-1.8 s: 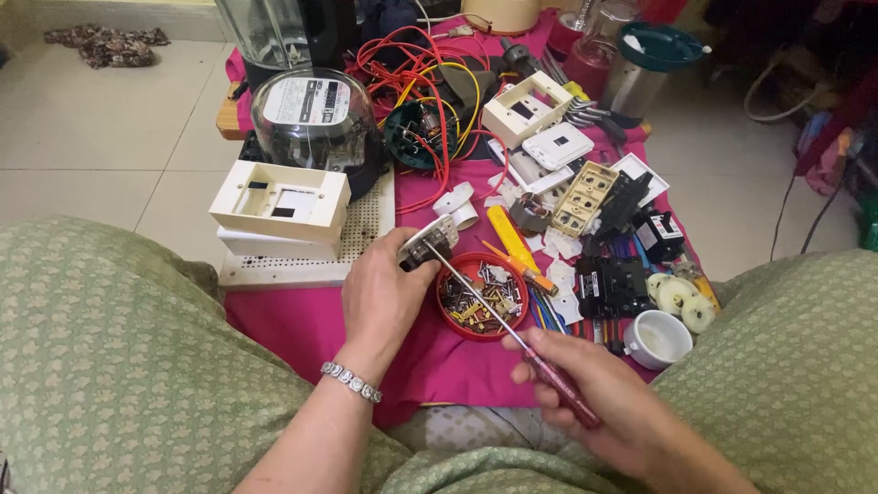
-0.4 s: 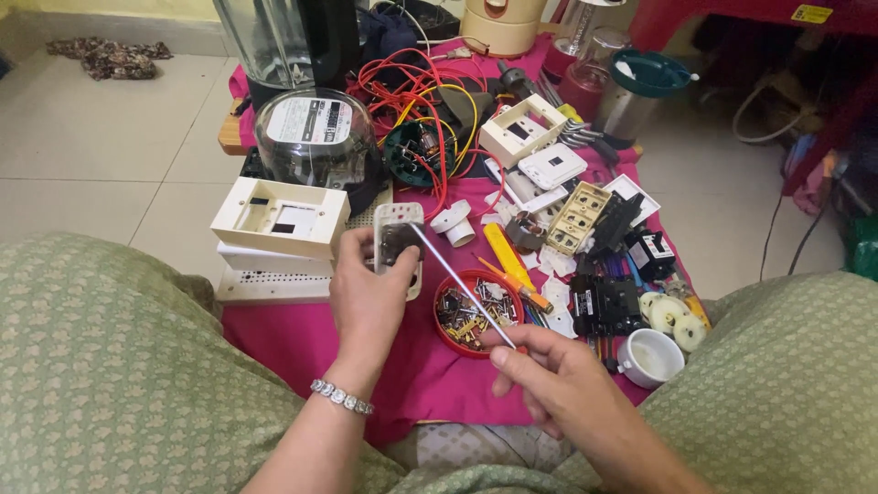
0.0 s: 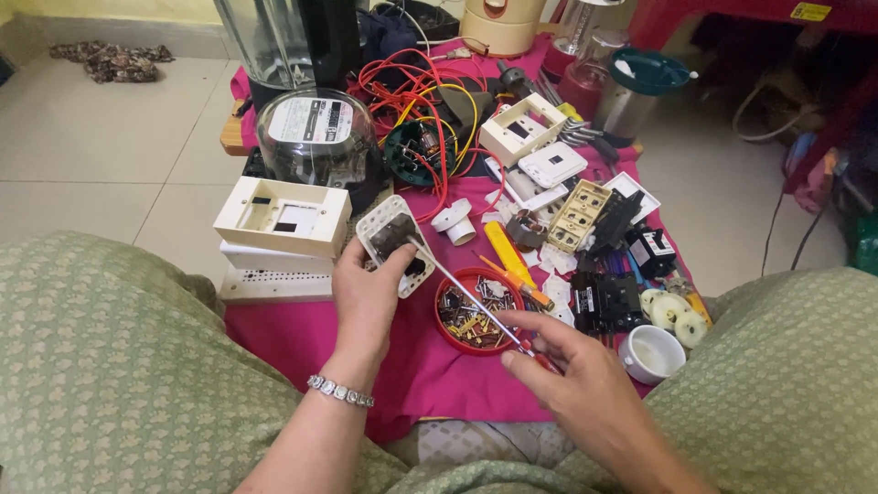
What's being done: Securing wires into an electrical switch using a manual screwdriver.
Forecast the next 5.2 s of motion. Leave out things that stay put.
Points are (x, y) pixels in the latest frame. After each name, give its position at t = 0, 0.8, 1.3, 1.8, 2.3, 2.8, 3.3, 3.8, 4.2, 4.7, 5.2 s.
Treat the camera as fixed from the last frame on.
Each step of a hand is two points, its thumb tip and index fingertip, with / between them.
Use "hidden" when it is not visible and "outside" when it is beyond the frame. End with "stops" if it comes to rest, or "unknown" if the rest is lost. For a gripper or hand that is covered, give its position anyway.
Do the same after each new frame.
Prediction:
long red-handled screwdriver: (502, 327) (498, 326) (498, 334) (500, 338) (501, 342) (500, 346) (494, 343) (511, 331) (509, 334) (508, 335) (507, 341)
left hand: (408, 251)/(399, 233) (419, 262)/(410, 232) (422, 259)/(409, 232) (423, 257)/(408, 226) (424, 260)/(407, 228) (426, 261)/(405, 229) (405, 254)/(380, 228) (406, 250)/(375, 231) (411, 254)/(391, 226) stops
right hand: (511, 361)/(495, 321) (515, 354)/(498, 326) (524, 343)/(499, 348) (520, 344)/(486, 358) (525, 342)/(489, 357) (523, 346)/(478, 347) (516, 338)/(471, 350) (531, 329)/(491, 335) (527, 334)/(489, 341) (524, 336)/(489, 342) (521, 340)/(488, 344)

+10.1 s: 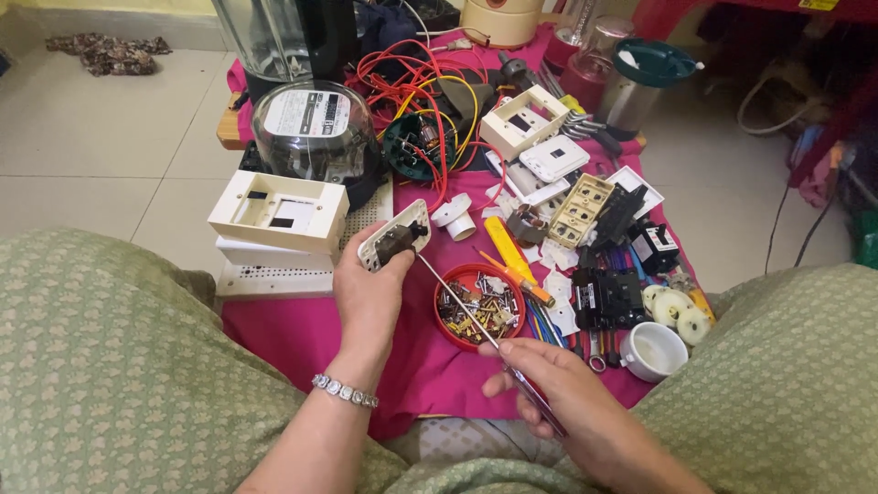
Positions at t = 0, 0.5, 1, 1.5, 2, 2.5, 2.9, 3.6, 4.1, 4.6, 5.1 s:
white electrical switch plate with dark terminals: (395, 235) (394, 232) (396, 230) (399, 232) (406, 233) stops
long red-handled screwdriver: (492, 344) (495, 331) (484, 329) stops
left hand: (404, 259)/(385, 228) (401, 259)/(375, 235) (404, 256)/(384, 231) (406, 258)/(394, 230) (412, 260)/(401, 230) stops
right hand: (508, 348)/(481, 353) (505, 363)/(493, 345) (502, 361)/(488, 329) (507, 357)/(492, 328) (520, 344)/(486, 339) (519, 342)/(492, 342) (511, 350)/(485, 362) (524, 341)/(508, 349) (518, 345)/(501, 371) (510, 362)/(495, 350) (522, 347)/(492, 350)

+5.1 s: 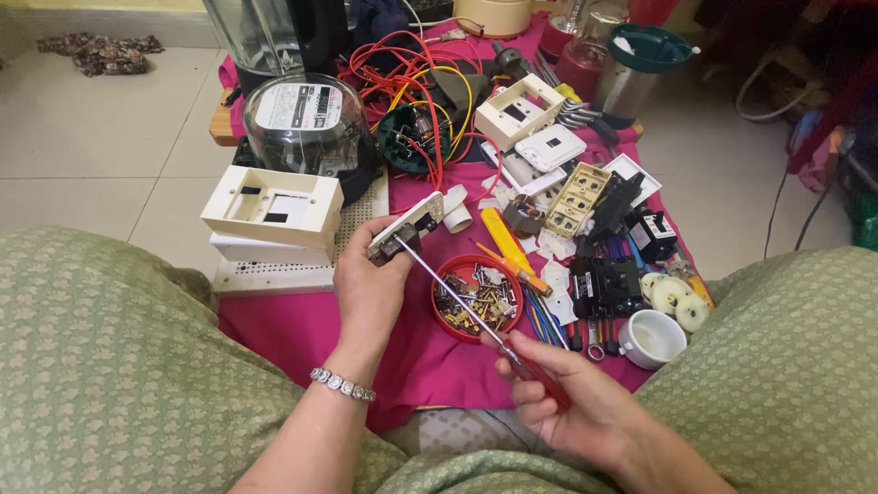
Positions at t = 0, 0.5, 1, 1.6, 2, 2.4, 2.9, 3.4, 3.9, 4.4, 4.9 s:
white electrical switch plate with dark terminals: (405, 228) (409, 229) (412, 229) (408, 226) (397, 217) (392, 220) (390, 222) (402, 225) (412, 225) (373, 222) (382, 213)
long red-handled screwdriver: (484, 327) (483, 328) (486, 335) (488, 332) (484, 331) (487, 332) (489, 323) (488, 330) (500, 338) (497, 324) (507, 303)
cream open switch mounting box: (272, 206) (272, 206) (272, 206) (272, 206) (272, 206) (272, 206) (272, 206) (272, 206) (272, 206) (251, 210) (236, 218)
left hand: (408, 253)/(402, 226) (412, 254)/(404, 227) (415, 256)/(407, 227) (414, 251)/(404, 225) (404, 248)/(377, 223) (405, 247)/(368, 214) (404, 254)/(379, 221) (408, 257)/(389, 219) (416, 257)/(404, 221) (378, 232)/(381, 219) (395, 234)/(371, 212)
right hand: (519, 338)/(489, 342) (524, 341)/(501, 348) (513, 347)/(479, 336) (514, 339)/(477, 333) (511, 338)/(471, 333) (513, 337)/(475, 334) (504, 350)/(485, 322) (505, 347)/(484, 328) (522, 341)/(482, 334) (510, 340)/(481, 330) (521, 329)/(492, 310)

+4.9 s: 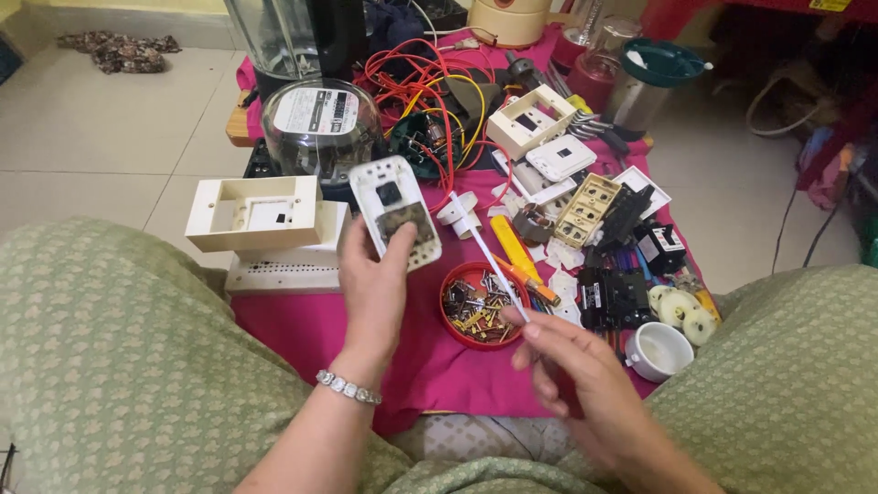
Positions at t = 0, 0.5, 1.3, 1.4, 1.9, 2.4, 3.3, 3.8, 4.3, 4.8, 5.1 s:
white electrical switch plate with dark terminals: (395, 213) (366, 190) (377, 197) (382, 196) (412, 210) (411, 217) (478, 218) (442, 211) (437, 217) (445, 244) (460, 253)
long red-handled screwdriver: (519, 306) (521, 308) (520, 311) (525, 313) (478, 288) (450, 265) (392, 219) stops
cream open switch mounting box: (252, 213) (267, 208) (280, 202) (278, 206) (282, 207) (322, 187) (520, 143) (511, 89) (502, 106) stops
left hand: (407, 234)/(384, 211) (380, 219)/(344, 192) (385, 228)/(354, 196) (393, 228)/(361, 195) (424, 237)/(391, 205) (413, 255)/(400, 210) (476, 255)/(462, 211) (450, 234)/(434, 216) (456, 232)/(439, 221) (459, 246)/(447, 244) (469, 262)/(454, 251)
right hand: (530, 333)/(501, 313) (533, 331)/(505, 312) (531, 333)/(504, 315) (534, 329)/(510, 315) (480, 306)/(479, 290) (414, 315)/(419, 292) (553, 151)/(552, 152) (533, 89)/(552, 92) (523, 135)/(545, 126) (484, 221)/(486, 230) (486, 290)/(482, 275)

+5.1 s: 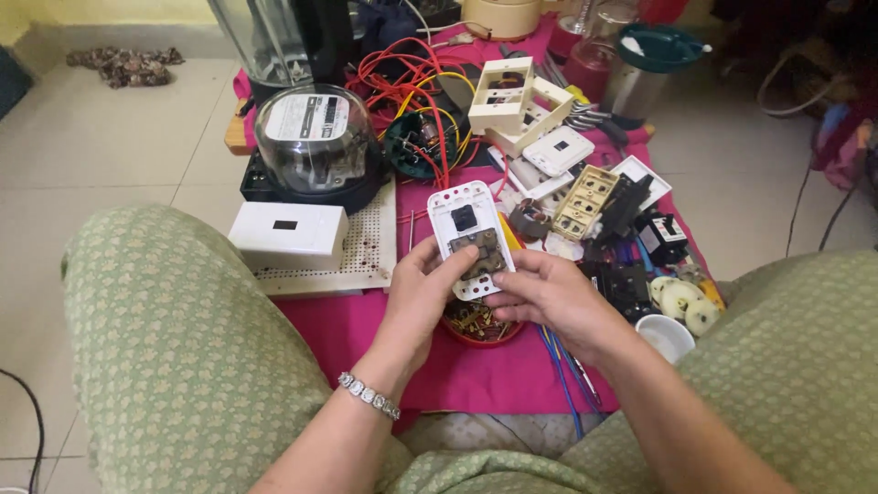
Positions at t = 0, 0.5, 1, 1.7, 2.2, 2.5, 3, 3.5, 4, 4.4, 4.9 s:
white electrical switch plate with dark terminals: (471, 240) (451, 250) (455, 255) (481, 285) (466, 263) (443, 244) (451, 243) (453, 246) (454, 241) (468, 250) (467, 255)
small orange tester screwdriver: (528, 264) (528, 264) (528, 264) (544, 272) (514, 268) (503, 245) (565, 244) (529, 258) (543, 257) (530, 286) (539, 299)
left hand: (481, 252)/(465, 238) (447, 239)/(441, 245) (464, 251)/(456, 249) (485, 270)/(474, 279) (469, 249)/(463, 256) (444, 229)/(446, 233) (452, 232)/(446, 230) (439, 224)/(436, 226) (475, 245)/(450, 215) (473, 236)/(447, 219) (458, 232)/(418, 227)
right hand: (497, 279)/(492, 263) (513, 282)/(513, 282) (592, 265)/(618, 260) (537, 293)/(548, 257) (519, 278)/(521, 261) (514, 258)/(508, 243) (570, 256)/(559, 262) (532, 267)/(522, 257) (539, 261)/(536, 249) (521, 267)/(506, 275) (518, 269)/(511, 268)

